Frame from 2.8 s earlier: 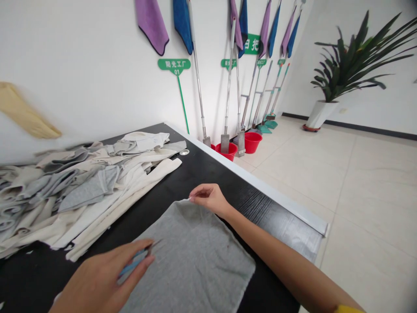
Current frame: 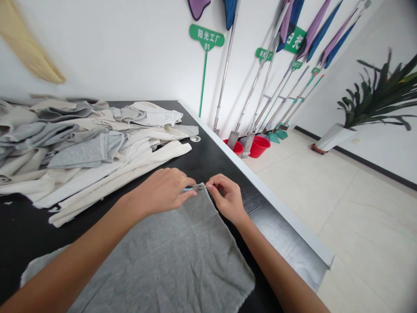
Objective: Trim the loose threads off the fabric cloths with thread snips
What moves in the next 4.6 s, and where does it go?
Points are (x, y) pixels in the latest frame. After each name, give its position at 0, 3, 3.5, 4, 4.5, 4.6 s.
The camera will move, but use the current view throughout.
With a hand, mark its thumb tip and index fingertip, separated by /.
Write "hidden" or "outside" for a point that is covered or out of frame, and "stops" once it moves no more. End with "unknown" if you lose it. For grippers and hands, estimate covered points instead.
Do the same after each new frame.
blue thread snips: (190, 188) hidden hidden hidden outside outside
gray fabric cloth: (166, 259) outside outside outside outside outside
right hand: (208, 185)/(207, 189) outside outside outside (7, 293)/(20, 274) (10, 289)/(19, 274)

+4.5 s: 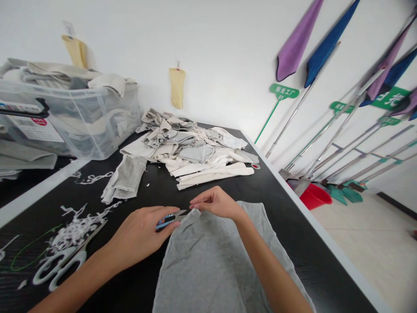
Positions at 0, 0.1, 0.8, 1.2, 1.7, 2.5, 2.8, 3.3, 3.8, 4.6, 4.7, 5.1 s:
blue thread snips: (169, 219) (173, 215) (184, 204) (181, 204) (184, 205) (184, 204) (181, 205) (183, 208) (183, 205) (182, 207) (181, 205) (171, 203)
gray fabric cloth: (222, 265) (221, 264) (223, 269) (220, 273) (213, 275) stops
left hand: (179, 223)/(180, 212) (183, 218)/(184, 210) (197, 206)/(194, 204) (194, 210)/(192, 206) (198, 209)/(195, 205) (195, 207)/(194, 205) (196, 205)/(193, 210) (197, 211)/(197, 209) (198, 206)/(194, 208) (196, 208)/(195, 213) (196, 207)/(194, 210) (185, 207)/(182, 208)
right hand: (193, 209)/(189, 204) (195, 207)/(191, 204) (202, 203)/(199, 196) (201, 206)/(200, 198) (198, 205)/(199, 197) (196, 203)/(199, 195) (196, 201)/(200, 195) (197, 202)/(201, 195) (196, 203)/(200, 196) (197, 202)/(200, 194) (197, 203)/(200, 195) (203, 191)/(205, 186)

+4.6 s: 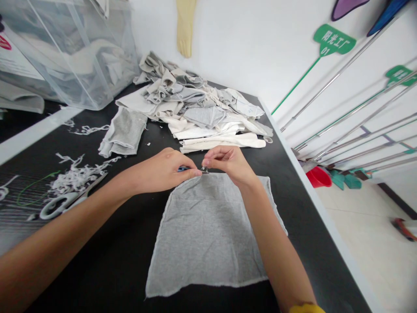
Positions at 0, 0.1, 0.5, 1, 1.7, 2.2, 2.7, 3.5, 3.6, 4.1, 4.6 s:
blue thread snips: (184, 169) (183, 167) (172, 163) (172, 163) (175, 159) (181, 164) (181, 166) (159, 151) (154, 148) (7, 186) outside
gray fabric cloth: (210, 231) (211, 231) (211, 232) (216, 234) (217, 230) (216, 231) (215, 230) (222, 228) stops
small white thread piece: (205, 170) (204, 169) (205, 161) (200, 163) (203, 161) (202, 162) (203, 161) (204, 159) (201, 161) (164, 158) (52, 167)
left hand: (200, 172)/(198, 177) (200, 171)/(197, 174) (187, 169)/(184, 170) (190, 169)/(186, 169) (191, 166)/(184, 166) (195, 171)/(188, 168) (196, 172)/(188, 173) (177, 156)/(173, 161) (171, 154)/(167, 158) (30, 189)/(62, 173) outside
right hand: (203, 165)/(206, 158) (203, 166)/(206, 159) (210, 154)/(213, 150) (205, 156)/(208, 151) (206, 157)/(210, 150) (207, 156)/(209, 150) (206, 156)/(209, 150) (208, 154)/(210, 150) (206, 155)/(208, 152) (164, 152)/(172, 148) (59, 168)/(52, 168)

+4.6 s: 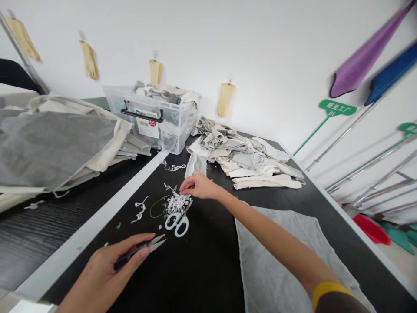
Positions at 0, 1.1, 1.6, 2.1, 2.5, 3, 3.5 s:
blue thread snips: (138, 250) hidden (199, 215) (228, 193) (236, 189) stops
right hand: (183, 195)/(180, 194) (248, 194)/(245, 193) (238, 197)/(236, 199) (246, 191)/(246, 195) (248, 190)/(248, 193) stops

